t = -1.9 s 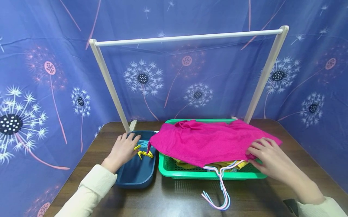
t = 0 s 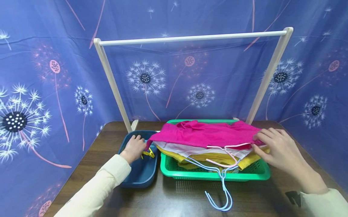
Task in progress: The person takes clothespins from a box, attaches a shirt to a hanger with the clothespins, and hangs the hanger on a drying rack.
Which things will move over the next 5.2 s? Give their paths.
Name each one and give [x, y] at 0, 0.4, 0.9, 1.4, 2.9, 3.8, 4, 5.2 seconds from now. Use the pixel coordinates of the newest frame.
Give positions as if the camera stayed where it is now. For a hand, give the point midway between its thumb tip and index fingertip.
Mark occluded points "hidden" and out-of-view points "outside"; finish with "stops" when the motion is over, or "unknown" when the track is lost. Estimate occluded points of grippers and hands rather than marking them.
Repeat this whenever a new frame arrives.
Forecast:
magenta T-shirt: [209, 134] [207, 131] [206, 130] [205, 130] [207, 128] stops
pink wire hanger: [226, 150] [224, 139] [225, 131] [224, 128] [220, 112] [220, 111] [220, 111] [219, 107]
yellow clothespin: [146, 154] [146, 154] [146, 154] [146, 154] hidden hidden hidden [140, 126]
left hand: [144, 153] [145, 154] [145, 155] [146, 155] [148, 156] [145, 155] [144, 152] [143, 127]
right hand: [259, 143] [258, 137] [258, 133] [257, 132] [254, 123] [256, 124] [258, 125] [263, 121]

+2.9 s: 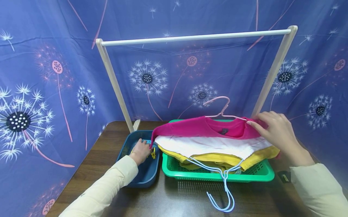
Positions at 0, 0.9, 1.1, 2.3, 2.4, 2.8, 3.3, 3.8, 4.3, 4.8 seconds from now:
pink wire hanger: [222, 113] [222, 112] [222, 111] [221, 107] stops
yellow clothespin: hidden hidden hidden [142, 126] [142, 124] [148, 116] [160, 113] [169, 113] [174, 115] [175, 116]
left hand: [150, 156] [147, 155] [146, 152] [145, 127] [145, 125] [151, 119] [162, 115] [170, 112] [175, 113] [176, 114]
right hand: [257, 123] [259, 124] [261, 125] [267, 122] stops

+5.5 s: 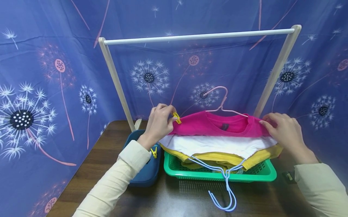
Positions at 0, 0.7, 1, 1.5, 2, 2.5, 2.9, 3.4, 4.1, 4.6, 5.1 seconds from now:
left hand: [179, 116] [178, 115] [173, 116] [157, 118] [153, 129] [155, 142] [157, 148] [157, 151] [157, 152] [155, 150] [153, 150]
right hand: [268, 122] [275, 122] stops

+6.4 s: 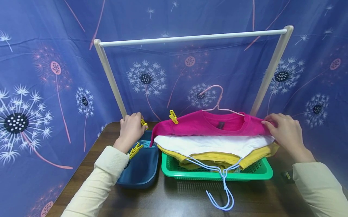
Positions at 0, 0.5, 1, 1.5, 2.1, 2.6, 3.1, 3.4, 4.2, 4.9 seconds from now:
magenta T-shirt: [208, 125] [208, 125] [208, 125] [209, 126] [211, 127] [198, 122] [201, 124] [202, 124] stops
yellow clothespin: [144, 123] [152, 113] [163, 107] [178, 110] [202, 122] [223, 129] [237, 128] [242, 123] [248, 113] [252, 114]
left hand: [148, 124] [155, 113] [167, 108] [181, 110] [207, 124] [227, 132] [242, 128] [247, 122] [253, 113] [258, 111]

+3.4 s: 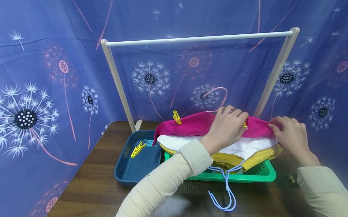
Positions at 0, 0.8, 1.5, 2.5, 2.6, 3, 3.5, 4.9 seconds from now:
pink wire hanger: [222, 106] [222, 108] [222, 110] [222, 112] [222, 112] [222, 113] [222, 113] [222, 110]
yellow clothespin: [245, 124] [252, 115] [257, 116] hidden hidden hidden hidden [254, 118]
left hand: [251, 123] [257, 115] [262, 112] [266, 113] [268, 113] [271, 114] [265, 118] [237, 130]

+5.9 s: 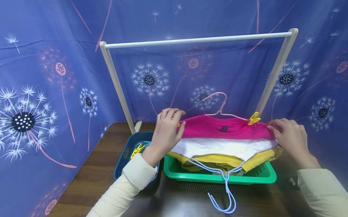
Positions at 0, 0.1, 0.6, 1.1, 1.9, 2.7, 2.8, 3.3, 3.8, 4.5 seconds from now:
magenta T-shirt: [212, 129] [213, 129] [212, 129] [213, 128] [216, 120] [223, 103] [224, 101] [225, 97] [226, 97] [226, 101]
pink wire hanger: [221, 110] [221, 110] [220, 110] [220, 109] [223, 94] [232, 62] [234, 58] [234, 51] [234, 51] [232, 57]
yellow clothespin: [179, 124] [179, 124] [179, 124] [176, 119] [178, 108] [183, 75] [184, 71] [187, 63] [188, 63] [188, 70]
yellow clothespin: [254, 119] [254, 119] [254, 119] [253, 117] [259, 107] [269, 81] [270, 78] [271, 71] [271, 71] [268, 76]
left hand: [188, 119] [182, 119] [170, 124] [167, 126] [167, 115] [169, 84] [171, 81] [172, 73] [173, 72] [175, 83]
right hand: [276, 127] [276, 127] [275, 126] [274, 126] [280, 117] [291, 94] [293, 92] [295, 84] [297, 84] [297, 89]

